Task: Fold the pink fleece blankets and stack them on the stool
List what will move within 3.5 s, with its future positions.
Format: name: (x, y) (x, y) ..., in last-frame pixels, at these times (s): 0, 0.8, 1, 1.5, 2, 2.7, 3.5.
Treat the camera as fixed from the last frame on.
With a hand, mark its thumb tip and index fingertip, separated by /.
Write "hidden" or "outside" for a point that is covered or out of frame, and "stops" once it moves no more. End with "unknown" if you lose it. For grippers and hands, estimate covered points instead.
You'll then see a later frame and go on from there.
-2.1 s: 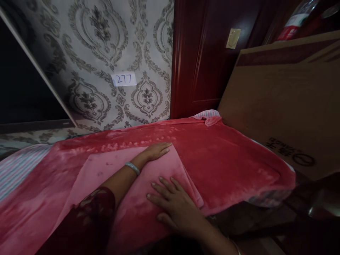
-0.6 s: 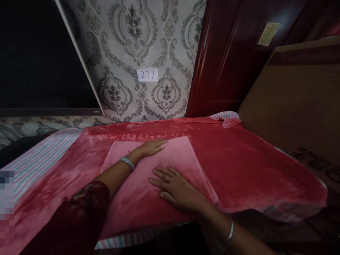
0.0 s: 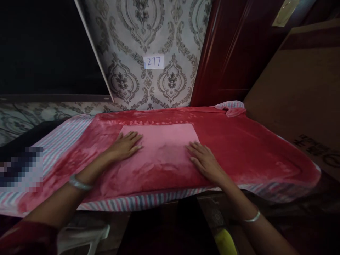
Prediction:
right hand: (188, 158)/(184, 147) (207, 177)/(208, 161) (209, 177)/(211, 168) (207, 183)/(211, 181) (208, 180)/(210, 183) (215, 175)/(214, 175) (210, 177)/(209, 158)

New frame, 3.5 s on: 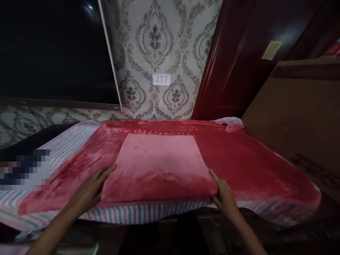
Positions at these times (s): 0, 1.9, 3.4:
left hand: (99, 188)/(114, 166) (134, 141)/(130, 135) unknown

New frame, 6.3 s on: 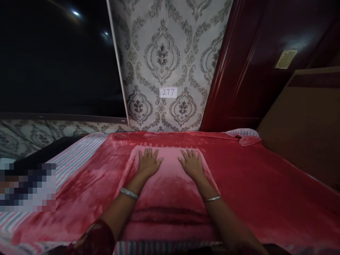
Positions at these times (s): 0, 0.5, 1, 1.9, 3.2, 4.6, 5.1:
left hand: (161, 159)/(157, 150) (156, 155)/(151, 149) (151, 147)/(145, 149) (146, 147)/(144, 147) (171, 218)/(177, 198) (154, 190)/(155, 174) (146, 191)/(145, 177)
right hand: (180, 158)/(181, 151) (181, 158)/(182, 151) (180, 154)/(182, 149) (189, 151)/(190, 148) (181, 216)/(178, 194) (192, 184)/(190, 171) (198, 187)/(195, 175)

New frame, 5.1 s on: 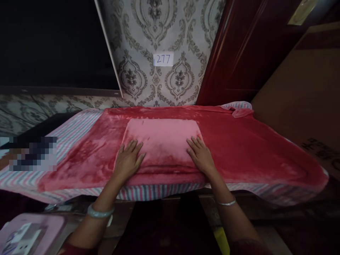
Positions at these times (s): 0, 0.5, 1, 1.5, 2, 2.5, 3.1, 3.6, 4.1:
folded pink fleece blanket: (163, 145) (163, 145) (162, 145) (161, 145) (161, 144) (167, 150) (170, 152) stops
left hand: (143, 154)/(142, 144) (127, 169)/(130, 154) (119, 168)/(127, 154) (117, 167)/(127, 154) (117, 166)/(125, 155) (132, 181)/(142, 168) (123, 169)/(123, 162) (127, 165)/(123, 161) (134, 147)/(126, 141)
right hand: (188, 149)/(187, 141) (198, 169)/(198, 151) (204, 168)/(199, 150) (204, 169)/(199, 152) (205, 162)/(196, 150) (219, 155)/(214, 144) (217, 140)/(207, 142) (204, 131)/(200, 134) (199, 132)/(196, 127)

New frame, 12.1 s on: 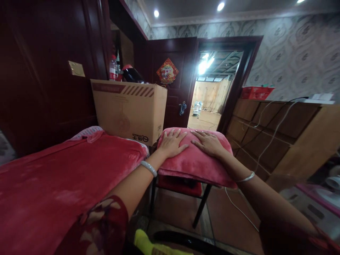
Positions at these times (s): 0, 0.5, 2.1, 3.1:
left hand: (187, 147)/(186, 134) (182, 195)/(190, 182) outside unknown
right hand: (191, 141)/(191, 132) (192, 141)/(191, 131) (39, 253)/(33, 242) outside

